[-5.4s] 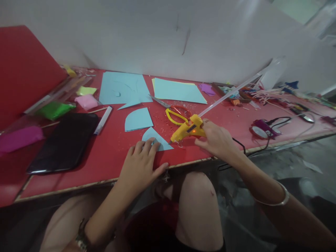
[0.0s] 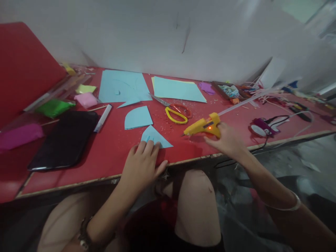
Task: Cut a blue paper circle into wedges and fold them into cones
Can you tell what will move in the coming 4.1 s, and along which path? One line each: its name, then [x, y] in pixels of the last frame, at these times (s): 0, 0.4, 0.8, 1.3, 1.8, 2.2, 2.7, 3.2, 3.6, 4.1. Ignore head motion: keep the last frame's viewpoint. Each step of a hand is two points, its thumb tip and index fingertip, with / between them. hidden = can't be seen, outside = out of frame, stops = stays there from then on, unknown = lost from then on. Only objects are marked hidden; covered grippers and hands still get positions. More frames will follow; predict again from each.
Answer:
yellow hot glue gun: [206, 125] [221, 113] stops
blue folded paper wedge: [155, 137] [156, 138] [154, 138] [154, 138] [140, 115] [147, 121] [150, 126] [145, 135] [141, 134] [139, 141]
left hand: [164, 160]/[159, 144] [155, 149]/[152, 141] [149, 145]/[140, 136] [146, 140]/[144, 141] [126, 122]/[126, 124] [139, 128]/[137, 131] [143, 128]/[132, 123] [134, 130]/[132, 130] [131, 124]/[136, 124] [142, 128]/[136, 124]
right hand: [205, 135]/[208, 129] [220, 120]/[220, 120] [217, 123]/[220, 121] [227, 136]/[229, 137] [156, 143]/[157, 138] [153, 125]/[155, 120] [155, 130]/[155, 120] [151, 140]/[147, 129] [152, 139]/[141, 136] [149, 137]/[145, 134]

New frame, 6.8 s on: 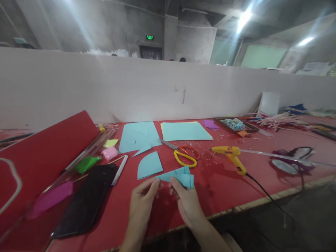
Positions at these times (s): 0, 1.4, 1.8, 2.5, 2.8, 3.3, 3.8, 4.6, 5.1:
blue folded paper wedge: [178, 177] [176, 177] [175, 176] [169, 182] [162, 184] [151, 180] [143, 174] [127, 131] [110, 133]
yellow and red scissors: [181, 152] [181, 152] [181, 152] [181, 152] [181, 152] [178, 150] [178, 153] [163, 183] [163, 192]
left hand: [162, 178]/[161, 188] [159, 178]/[160, 192] [145, 175]/[156, 185] [164, 183]/[163, 199] [166, 185]/[167, 195] [153, 177]/[158, 197] [146, 171]/[150, 188] [141, 133]/[141, 137] [124, 132]/[127, 140]
right hand: [171, 177]/[172, 183] [169, 179]/[170, 184] [169, 179]/[172, 185] [169, 179]/[167, 181] [169, 179]/[165, 187] [186, 158]/[182, 152] [179, 159]/[181, 155] [142, 212]/[147, 186] [146, 213]/[151, 180]

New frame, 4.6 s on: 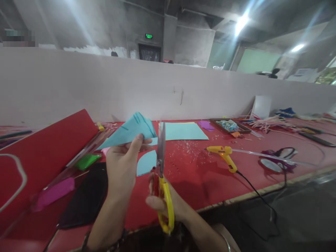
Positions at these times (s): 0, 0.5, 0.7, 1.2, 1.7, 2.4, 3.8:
blue folded paper wedge: [131, 131] [116, 134] [112, 134] [132, 139] [128, 140] [137, 144] [122, 166]
yellow and red scissors: [161, 178] [161, 186] [160, 188] [166, 184] [167, 185] [169, 183] [167, 187]
left hand: [143, 134]/[143, 137] [128, 132]/[131, 139] [127, 133]/[129, 145] [144, 139]/[145, 147] [142, 140]/[142, 147] [149, 146]/[149, 156] [142, 159]/[153, 157]
right hand: [142, 203]/[147, 181] [146, 204]/[150, 176] [146, 205]/[151, 177] [156, 193]/[159, 185] [157, 192]/[159, 195] [160, 188]/[160, 189] [156, 197]/[159, 189]

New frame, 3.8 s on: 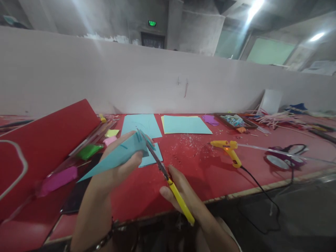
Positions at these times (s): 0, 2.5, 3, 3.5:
blue folded paper wedge: [120, 155] [151, 146] [150, 164] [150, 164]
yellow and red scissors: [169, 179] [194, 153] stops
left hand: [142, 149]/[154, 147] [134, 141]/[137, 141] unknown
right hand: [157, 188]/[160, 180] [187, 151]/[187, 164] stops

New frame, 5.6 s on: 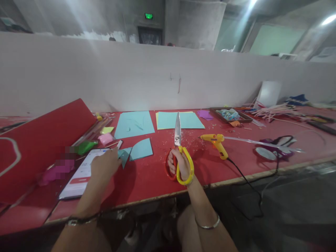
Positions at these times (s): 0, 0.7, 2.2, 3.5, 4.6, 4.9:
yellow and red scissors: [179, 147] [179, 147] [164, 141] stops
folded blue paper circle: [142, 149] [145, 147] [134, 178] [143, 175] [145, 183] [146, 178]
right hand: [170, 150]/[172, 160] [171, 149]/[172, 159] [164, 142]/[170, 140] [156, 157]/[158, 163] [166, 157]/[167, 164] [167, 157]/[170, 164]

